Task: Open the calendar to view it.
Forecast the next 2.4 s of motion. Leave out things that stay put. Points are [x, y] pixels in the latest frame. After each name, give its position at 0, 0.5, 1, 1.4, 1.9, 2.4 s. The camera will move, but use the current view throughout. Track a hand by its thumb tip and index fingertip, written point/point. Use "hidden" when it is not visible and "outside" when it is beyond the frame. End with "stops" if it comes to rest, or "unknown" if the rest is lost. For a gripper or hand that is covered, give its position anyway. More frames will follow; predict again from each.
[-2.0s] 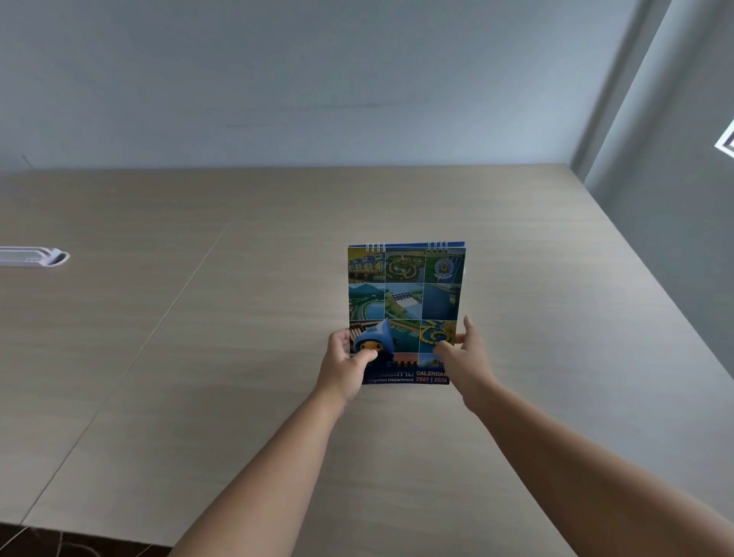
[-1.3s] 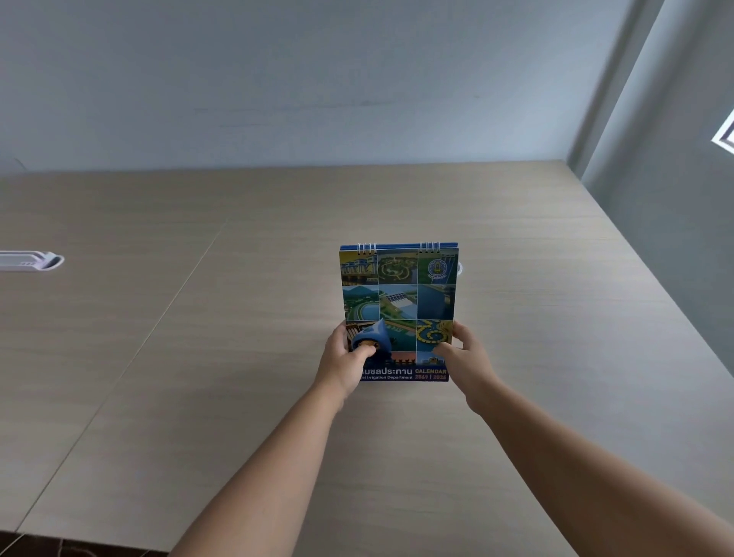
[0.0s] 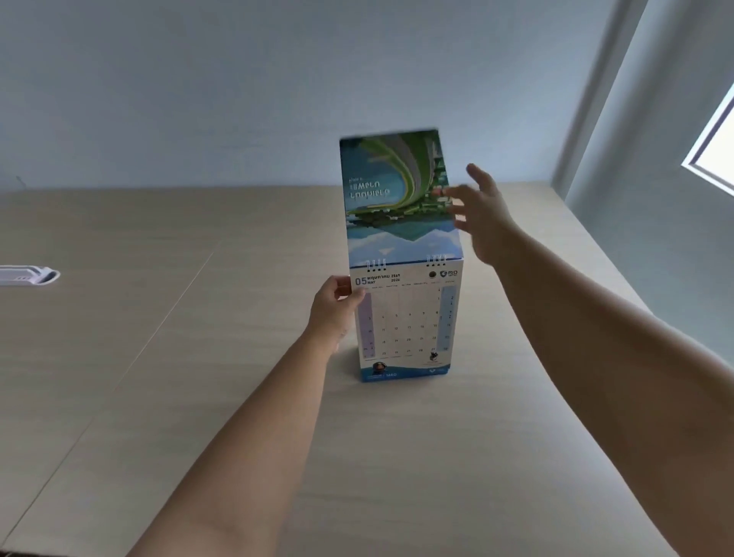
blue spiral-bound desk calendar: [405, 318] [402, 326] [402, 336] [405, 330] [396, 322] [395, 296]
left hand: [365, 287]/[359, 288] [359, 278]/[372, 283] [333, 273]/[362, 280] [349, 283]/[369, 293] [352, 245]/[350, 268] [357, 228]/[337, 255]
right hand: [450, 191]/[458, 176] [428, 327]/[449, 290] [480, 248]/[472, 234] [444, 262]/[440, 253] [436, 246]/[440, 265] [436, 233]/[447, 256]

